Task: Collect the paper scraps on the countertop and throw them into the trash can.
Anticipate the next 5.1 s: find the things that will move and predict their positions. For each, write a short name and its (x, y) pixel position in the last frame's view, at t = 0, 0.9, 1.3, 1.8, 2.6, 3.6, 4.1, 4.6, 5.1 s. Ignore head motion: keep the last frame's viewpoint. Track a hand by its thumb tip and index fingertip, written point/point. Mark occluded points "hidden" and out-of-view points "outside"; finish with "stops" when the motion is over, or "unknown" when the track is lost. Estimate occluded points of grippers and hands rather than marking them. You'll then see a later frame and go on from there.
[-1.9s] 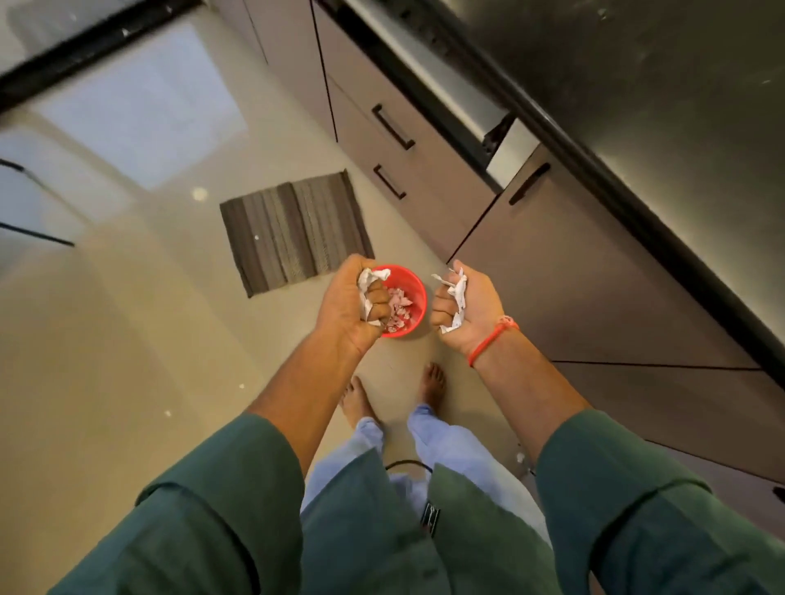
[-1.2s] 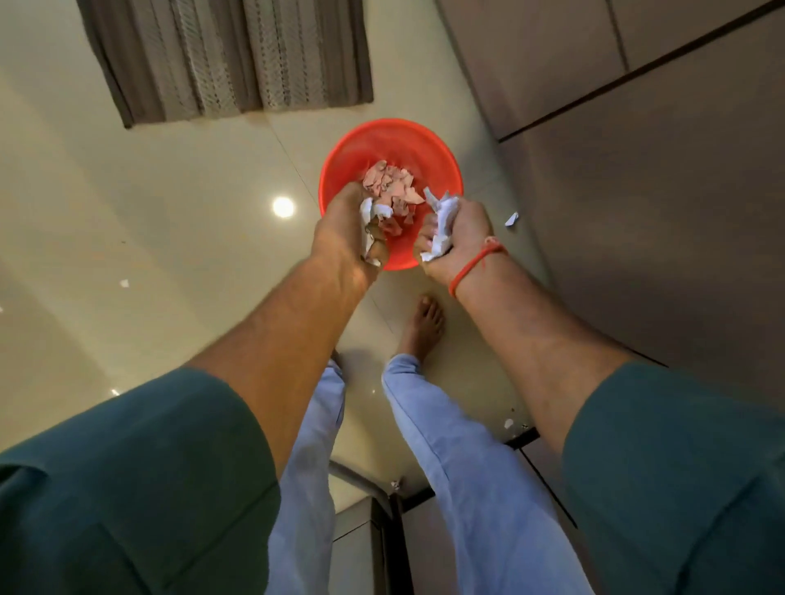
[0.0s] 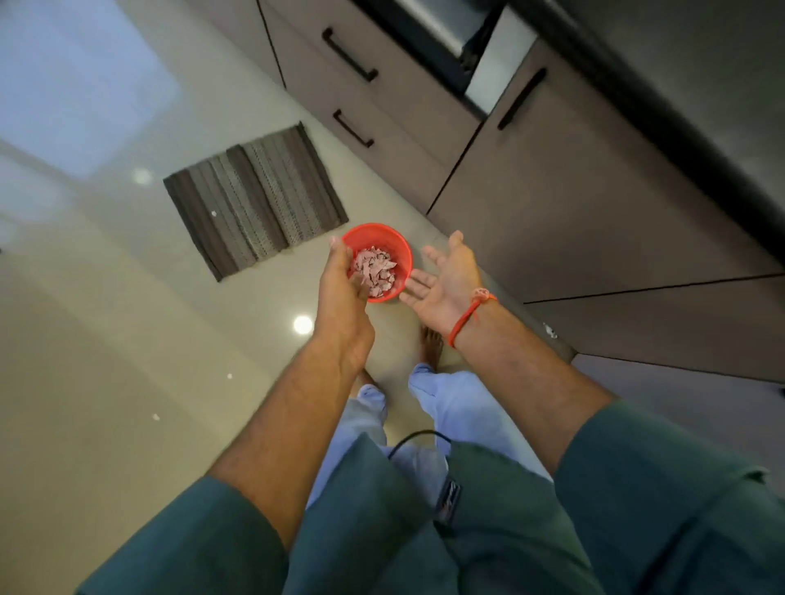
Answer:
left hand: (339, 238)/(367, 245) outside outside outside outside outside outside outside outside
right hand: (453, 230)/(422, 246) outside outside outside outside outside outside outside outside

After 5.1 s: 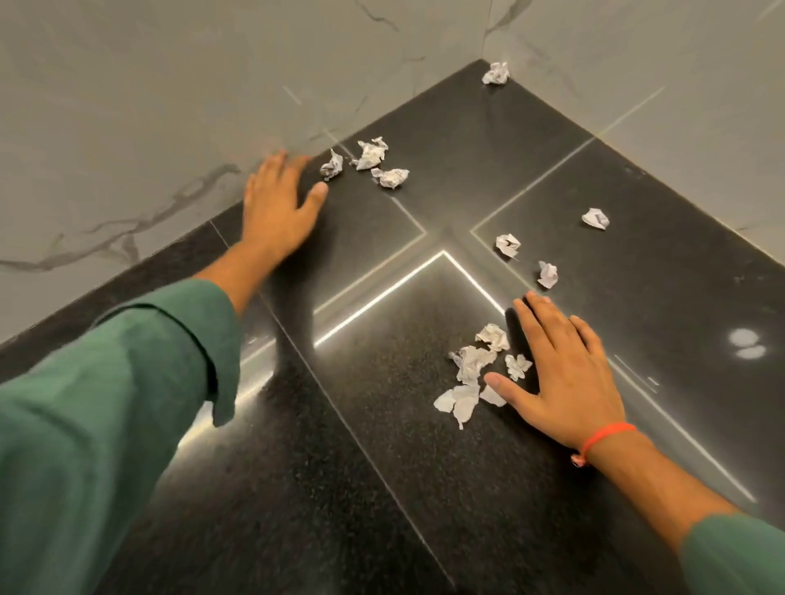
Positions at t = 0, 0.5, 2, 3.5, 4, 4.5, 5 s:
bunch of white paper scraps: (466, 390) (466, 390) (466, 390) (466, 390) (468, 377) (475, 421) (476, 411)
cluster of crumpled paper: (377, 161) (377, 161) (377, 161) (377, 161) (434, 326) hidden hidden
crumpled paper ball: (508, 245) (508, 245) (508, 245) (508, 304) hidden hidden hidden
crumpled paper ball: (547, 275) (547, 275) (547, 275) (525, 308) hidden hidden hidden
crumpled paper ball: (595, 218) (595, 218) (595, 218) (528, 284) hidden hidden hidden
left hand: (319, 187)/(301, 162) (463, 306)/(476, 268) (516, 120)/(504, 78) (523, 268)/(552, 252) (467, 287)/(479, 269) (466, 410)/(473, 351) (492, 449)/(478, 366)
right hand: (491, 368)/(520, 301) (489, 365)/(517, 297) (484, 368)/(511, 298) (519, 343)/(541, 317) (512, 340)/(530, 283) (480, 454)/(494, 351) (470, 438)/(482, 369)

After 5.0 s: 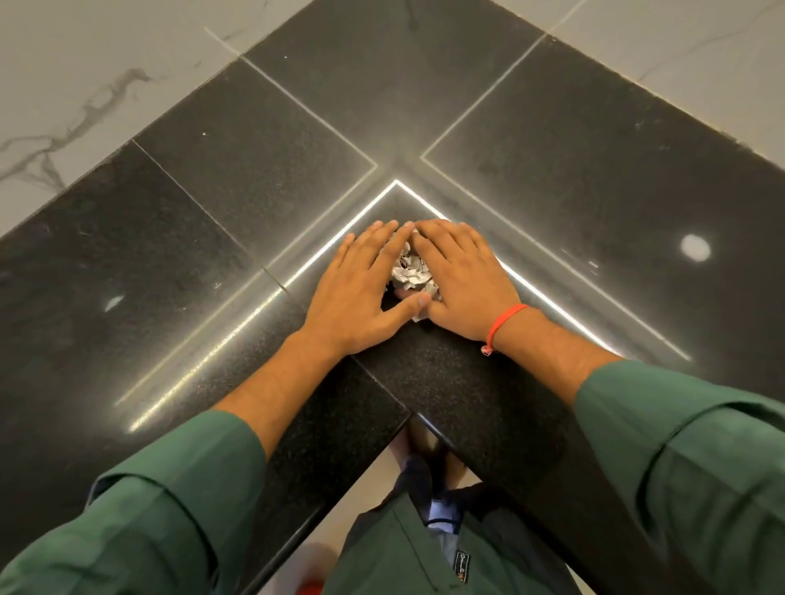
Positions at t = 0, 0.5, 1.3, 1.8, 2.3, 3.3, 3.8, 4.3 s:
bunch of white paper scraps: (413, 272) (458, 247) (528, 249) (553, 281) (565, 287) (582, 356) (547, 479) outside
clump of crumpled paper scraps: hidden (393, 266) (480, 284) (458, 251) (462, 308) (429, 360) (427, 542) outside
left hand: (425, 292)/(405, 224) (427, 292)/(397, 212) (489, 298)/(487, 264) (488, 237)/(450, 277) (476, 312)/(496, 270) (446, 337)/(452, 355) (424, 473)/(436, 539) outside
right hand: (406, 289)/(412, 231) (449, 230)/(447, 230) (518, 234)/(506, 236) (543, 266)/(529, 264) (555, 270)/(540, 270) (573, 344)/(556, 347) (532, 466)/(513, 474) outside

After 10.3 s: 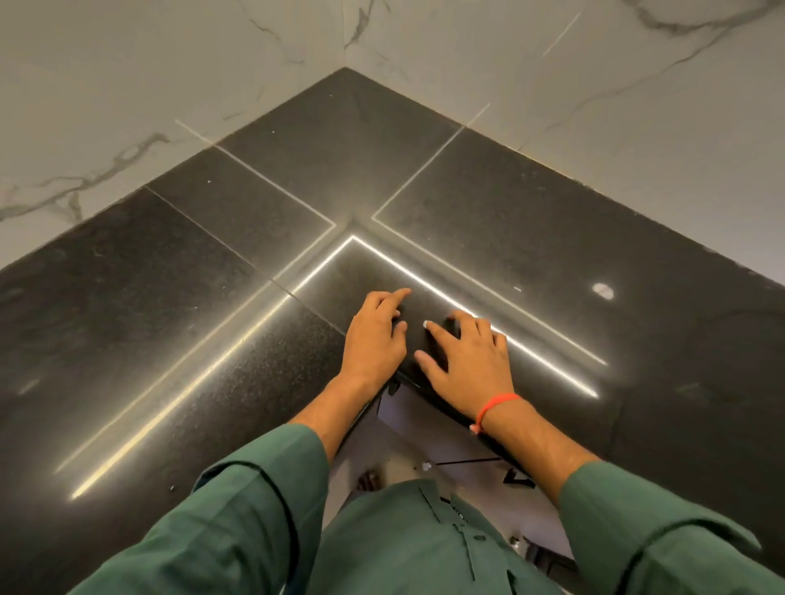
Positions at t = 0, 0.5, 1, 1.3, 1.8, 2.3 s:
tiny white paper scrap: (426, 324) (423, 383) (350, 528) outside outside outside
left hand: (402, 324)/(406, 290) (374, 436)/(386, 414) outside/(348, 578) outside outside outside
right hand: (420, 354)/(430, 324) (433, 388)/(437, 394) (354, 551)/(359, 553) outside outside outside

